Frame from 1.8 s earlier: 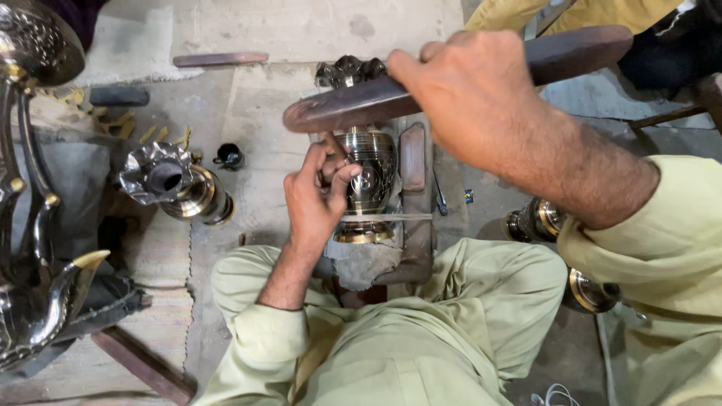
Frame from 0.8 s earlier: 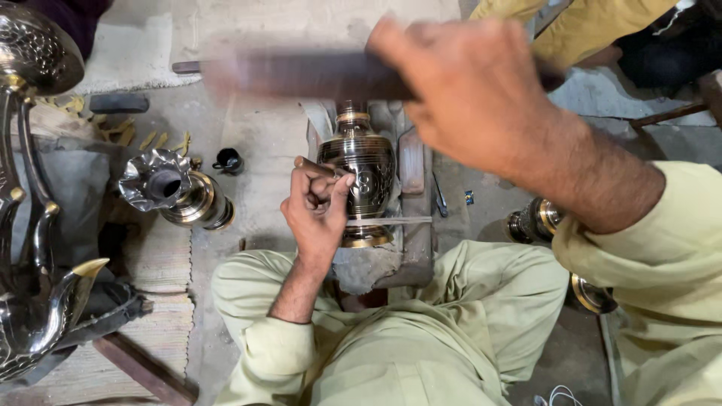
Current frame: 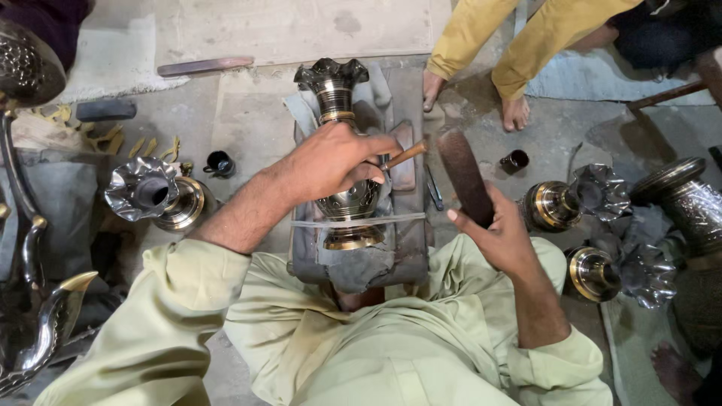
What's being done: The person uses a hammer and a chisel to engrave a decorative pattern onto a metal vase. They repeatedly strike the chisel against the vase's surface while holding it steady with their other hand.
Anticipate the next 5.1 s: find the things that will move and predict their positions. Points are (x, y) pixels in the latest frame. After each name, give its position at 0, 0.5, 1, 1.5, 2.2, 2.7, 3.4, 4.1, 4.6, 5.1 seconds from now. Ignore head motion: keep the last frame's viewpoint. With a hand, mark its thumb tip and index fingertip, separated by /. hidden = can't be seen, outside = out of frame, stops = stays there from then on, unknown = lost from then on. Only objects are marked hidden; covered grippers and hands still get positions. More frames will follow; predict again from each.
dark wooden mallet bar: (474, 194) (497, 172) (457, 135) (474, 103) (524, 59) (506, 143) (507, 184) (474, 228) (451, 278) (450, 259)
small engraving chisel: (402, 157) (392, 149) (330, 161) (347, 150) (363, 143) (392, 151) (410, 172) (286, 143) (276, 200) (322, 135)
left hand: (385, 179)/(396, 150) (380, 169)/(384, 146) (350, 169)/(332, 166) (361, 169)/(344, 154) (366, 167)/(358, 143) (379, 174)/(384, 149) (391, 188)/(403, 171) (312, 171)/(304, 147) (296, 223)/(288, 198) (336, 169)/(332, 144)
right hand: (449, 214)/(461, 197) (489, 189)/(496, 158) (452, 142)/(456, 116) (465, 121)/(454, 88) (488, 84)/(511, 64) (505, 160)/(508, 128) (490, 193)/(511, 175) (474, 224)/(458, 224) (427, 265)/(431, 265) (435, 250)/(429, 243)

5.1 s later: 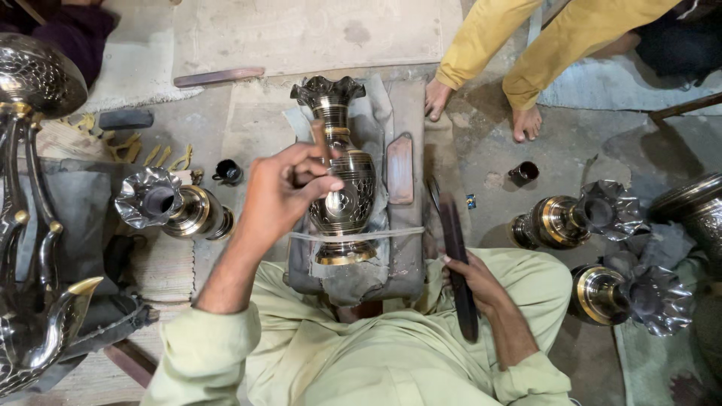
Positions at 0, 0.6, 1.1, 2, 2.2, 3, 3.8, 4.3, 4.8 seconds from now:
dark wooden mallet bar: (459, 268) (506, 161) (485, 194) (488, 163) (485, 152) (455, 95) (501, 140) (494, 183) (491, 145)
small engraving chisel: (323, 147) (379, 148) (403, 172) (391, 149) (387, 145) (341, 148) (382, 157) (392, 166) (378, 147)
left hand: (337, 180)/(333, 156) (371, 173)/(369, 148) (379, 188)/(399, 167) (377, 175)/(382, 146) (375, 170)/(377, 143) (353, 170)/(332, 161) (368, 177)/(371, 156) (365, 179)/(375, 165) (368, 173)/(366, 149)
right hand: (444, 258)/(438, 251) (485, 178)/(506, 150) (473, 209)/(488, 187) (484, 178)/(493, 146) (490, 169)/(497, 136) (452, 111)/(434, 76) (498, 153)/(496, 121) (491, 200)/(497, 177) (498, 161)/(494, 126)

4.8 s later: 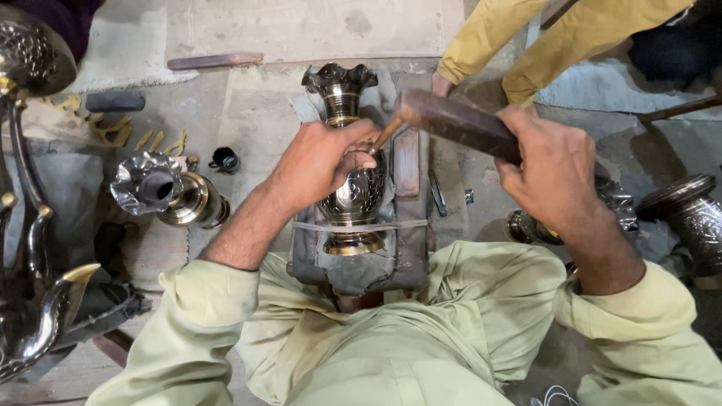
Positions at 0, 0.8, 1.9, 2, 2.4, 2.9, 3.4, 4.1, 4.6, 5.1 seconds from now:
dark wooden mallet bar: (496, 136) (443, 68) (504, 143) (508, 156) (526, 158) (503, 123) (427, 52) (400, 62) (416, 90) (491, 99)
small engraving chisel: (384, 136) (339, 140) (384, 153) (393, 156) (394, 164) (368, 142) (335, 138) (307, 164) (295, 145) (354, 142)
left hand: (373, 163)/(372, 138) (356, 158)/(337, 140) (372, 172)/(375, 151) (378, 174)/(379, 156) (367, 178)/(387, 160) (346, 166)/(364, 147) (344, 158)/(336, 142) (332, 167)/(315, 168) (318, 157)/(304, 149) (353, 163)/(350, 136)
right hand: (502, 153)/(500, 118) (443, 95)/(442, 51) (509, 166)/(509, 131) (511, 175)/(511, 144) (500, 175)/(520, 159) (496, 138)/(490, 105) (433, 88)/(431, 43) (343, 84)/(323, 66) (429, 113)/(403, 73) (489, 121)/(472, 79)

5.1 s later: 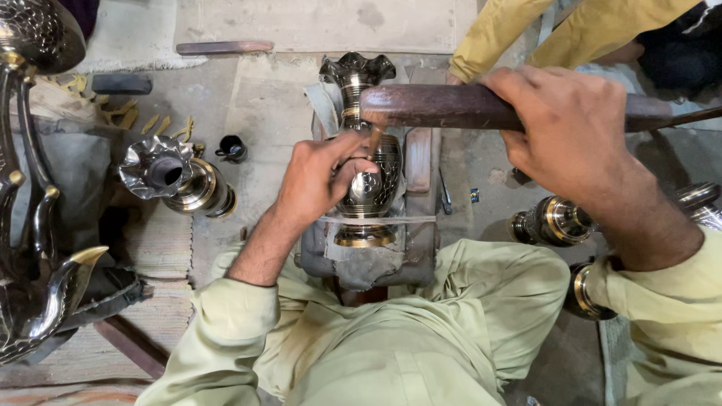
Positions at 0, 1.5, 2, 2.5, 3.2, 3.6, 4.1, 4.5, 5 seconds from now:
dark wooden mallet bar: (513, 109) (502, 75) (424, 60) (457, 30) (531, 144) (535, 152) (477, 74) (420, 61) (423, 79)
small engraving chisel: (372, 141) (345, 138) (322, 152) (331, 148) (378, 168) (343, 148) (331, 152) (313, 160) (303, 171)
left hand: (370, 162)/(369, 135) (355, 163)/(347, 138) (349, 163)/(331, 157) (351, 167)/(341, 152) (349, 188)/(376, 163) (350, 169)/(352, 149) (345, 169)/(337, 153) (337, 170)/(322, 164) (332, 177)/(316, 171)
right hand: (508, 131)/(497, 88) (483, 92)/(453, 57) (407, 76)/(371, 54) (460, 60)/(470, 20) (528, 163)/(513, 114) (524, 178)/(512, 144) (450, 89)/(428, 67) (374, 86)/(357, 70) (384, 104)/(359, 76)

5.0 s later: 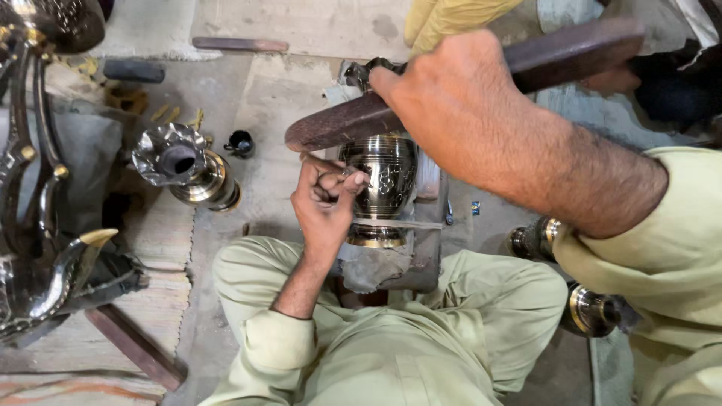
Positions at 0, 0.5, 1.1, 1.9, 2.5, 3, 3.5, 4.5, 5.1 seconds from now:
dark wooden mallet bar: (463, 87) (460, 83) (493, 240) (464, 287) (467, 294) (465, 286) (465, 283) (464, 294) (465, 282)
small engraving chisel: (326, 166) (324, 173) (323, 214) hidden hidden hidden hidden (303, 185) (412, 258)
left hand: (354, 175)/(339, 168) (349, 177)/(332, 170) (350, 220)/(358, 219) outside outside (540, 399)/(547, 389) (510, 361)/(525, 360) (315, 198)/(313, 181) (401, 253)/(407, 246)
right hand: (421, 107)/(400, 78) (401, 119)/(377, 83) (470, 246)/(474, 240) (445, 279)/(448, 279) (448, 280)/(451, 280) (448, 280)/(451, 280) (446, 280)/(450, 279) (447, 284)/(449, 282) (447, 272)/(449, 269)

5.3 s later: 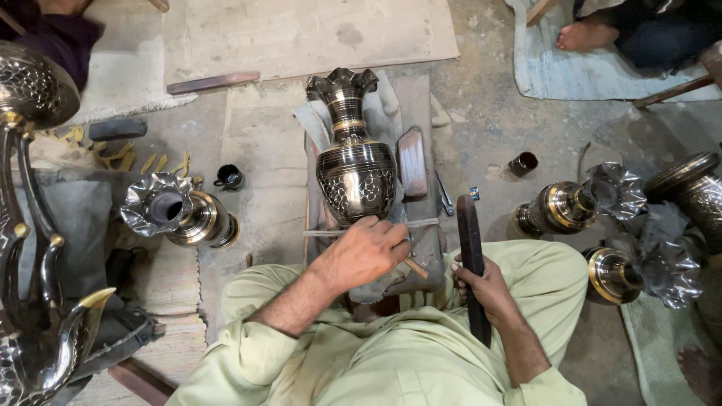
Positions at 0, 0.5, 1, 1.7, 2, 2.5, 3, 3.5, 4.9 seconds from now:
dark wooden mallet bar: (474, 271) (464, 263) (458, 268) (467, 246) (483, 242) (487, 238) (478, 178) (518, 161) (490, 239)
small engraving chisel: (410, 263) (353, 199) (329, 144) (419, 197) (421, 202) (413, 203) (356, 167) (388, 166) (420, 208)
left hand: (394, 258)/(394, 251) (334, 226)/(361, 202) (345, 184)/(347, 157) (390, 199)/(420, 186) (387, 202)/(418, 192) (368, 198)/(404, 188) (371, 182)/(353, 177) (383, 185)/(380, 163) (381, 204)/(415, 200)
right hand: (451, 266)/(454, 260) (442, 267)/(445, 258) (441, 272)/(439, 257) (453, 261)/(464, 245) (475, 252)/(498, 232) (484, 248)/(502, 218) (473, 193)/(487, 162) (506, 171)/(496, 128) (487, 248)/(506, 234)

